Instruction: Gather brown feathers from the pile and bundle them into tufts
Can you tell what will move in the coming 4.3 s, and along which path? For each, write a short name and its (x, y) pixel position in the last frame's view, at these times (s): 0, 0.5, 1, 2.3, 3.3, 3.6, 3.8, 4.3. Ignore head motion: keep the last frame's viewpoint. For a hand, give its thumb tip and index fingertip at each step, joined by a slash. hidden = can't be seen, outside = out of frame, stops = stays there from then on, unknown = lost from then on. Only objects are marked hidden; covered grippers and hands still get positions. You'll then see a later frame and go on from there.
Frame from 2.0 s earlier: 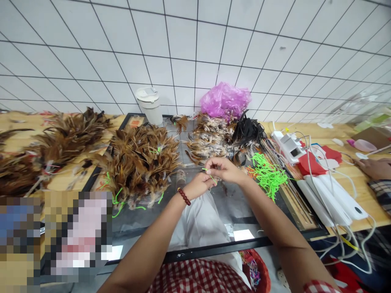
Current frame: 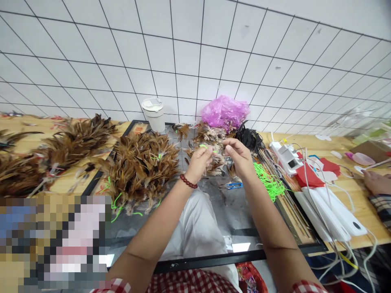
left hand: (215, 149)/(213, 155) (210, 145)/(207, 151) (211, 150)/(209, 157) (218, 152)/(218, 158) (209, 149)/(213, 146) (209, 149)/(212, 146) (209, 150)/(213, 147) (213, 152)/(219, 149)
right hand: (226, 148)/(222, 146) (211, 155)/(212, 158) (219, 151)/(219, 152) (219, 155)/(219, 156) (216, 154)/(212, 151) (213, 156)/(210, 156) (217, 152)/(214, 149) (219, 152)/(217, 153)

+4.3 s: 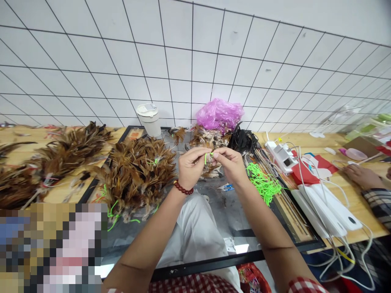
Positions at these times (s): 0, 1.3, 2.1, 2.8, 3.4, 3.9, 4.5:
feather tuft with green cord: (208, 160) (203, 155) (177, 175) (142, 153) hidden hidden hidden
left hand: (208, 155)/(213, 153) (207, 152)/(202, 153) (182, 178)/(183, 173) (144, 147)/(143, 148) (171, 163)/(168, 164) (185, 174)/(193, 174) (192, 170)/(198, 158)
right hand: (214, 155)/(212, 156) (215, 159)/(215, 163) (203, 172)/(203, 175) (224, 158)/(222, 161) (233, 155)/(229, 156) (238, 152)/(234, 152) (209, 172)/(202, 168)

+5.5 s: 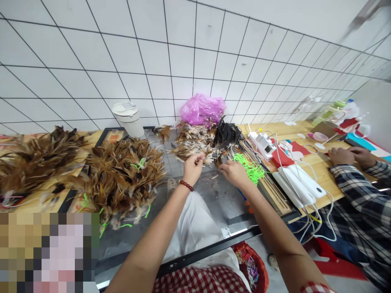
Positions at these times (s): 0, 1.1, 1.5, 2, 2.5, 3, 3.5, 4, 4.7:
small bunch of dark and brown feathers: (201, 160) (197, 159) (213, 158) (207, 157) (210, 159) (209, 160) (216, 161) (208, 154) (203, 154)
left hand: (201, 160)/(205, 156) (200, 154)/(201, 156) (208, 159)/(207, 157) (209, 159)/(206, 161) (212, 162)/(211, 167) (213, 165)/(212, 171) (214, 169)/(214, 173) (209, 159)/(209, 162) (207, 158)/(208, 161)
right hand: (224, 170)/(222, 168) (212, 164)/(211, 160) (211, 162)/(211, 165) (215, 159)/(216, 162) (213, 161)/(214, 161) (211, 162)/(210, 163) (217, 159)/(216, 161) (231, 156)/(229, 158) (220, 157)/(223, 164)

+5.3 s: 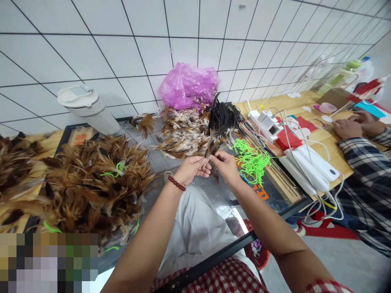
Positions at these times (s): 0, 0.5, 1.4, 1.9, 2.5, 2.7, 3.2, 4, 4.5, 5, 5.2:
small bunch of dark and brown feathers: (208, 153) (206, 153) (194, 149) (196, 150) (207, 156) (209, 155) (193, 149) (174, 145) (160, 142) (147, 144) (146, 144)
left hand: (210, 160)/(209, 165) (212, 162)/(209, 169) (205, 157)/(206, 158) (206, 158)/(206, 159) (212, 167)/(215, 171) (213, 166)/(214, 170) (196, 151)/(195, 153) (177, 156)/(178, 156) (168, 156)/(169, 155) (158, 157)/(160, 157) (156, 156)/(159, 157)
right hand: (210, 156)/(214, 161) (210, 156)/(214, 166) (215, 151)/(213, 148) (207, 163)/(211, 143) (210, 159)/(214, 166) (209, 159)/(213, 165) (220, 150)/(219, 152) (212, 155)/(208, 153) (206, 150)/(210, 153) (204, 158)/(201, 155) (207, 160)/(204, 159)

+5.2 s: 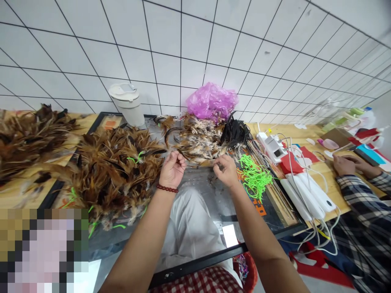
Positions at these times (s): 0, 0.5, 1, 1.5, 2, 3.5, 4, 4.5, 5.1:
small bunch of dark and brown feathers: (170, 140) (173, 140) (156, 143) (170, 149) (188, 150) (169, 146) (185, 151) (181, 147) (188, 149)
left hand: (177, 152)/(177, 154) (177, 152)/(178, 153) (165, 153)/(167, 158) (181, 154)/(182, 155) (193, 157)/(194, 157) (176, 152)/(179, 154) (189, 156)/(190, 160) (186, 155)/(188, 157) (194, 158)/(195, 159)
right hand: (215, 166)/(212, 165) (218, 157)/(217, 160) (209, 158)/(209, 155) (195, 148)/(198, 150) (191, 148)/(196, 150) (213, 129)/(215, 131) (192, 142)/(194, 140) (201, 152)/(200, 151) (191, 155)/(195, 158)

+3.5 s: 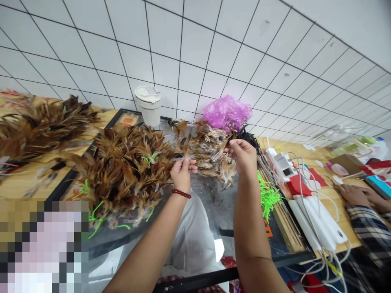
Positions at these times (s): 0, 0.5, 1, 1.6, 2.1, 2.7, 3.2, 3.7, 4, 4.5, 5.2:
small bunch of dark and brown feathers: (183, 150) (198, 157) (195, 152) (201, 156) (207, 160) (206, 156) (197, 155) (181, 145) (184, 146) (195, 152) (194, 154)
left hand: (189, 157)/(191, 159) (202, 163)/(201, 167) (199, 161)/(199, 164) (206, 166)/(206, 167) (210, 173)/(211, 177) (209, 169)/(209, 170) (201, 164)/(201, 166) (186, 156)/(187, 157) (190, 157)/(191, 159) (200, 161)/(201, 163) (200, 163)/(200, 163)
right hand: (231, 140)/(230, 142) (207, 150)/(209, 148) (213, 161)/(212, 160) (204, 162)/(207, 166) (208, 170)/(210, 172) (201, 165)/(205, 166) (202, 166)/(202, 142) (205, 162)/(203, 162) (211, 157)/(212, 159) (201, 161)/(204, 162) (199, 167)/(198, 145)

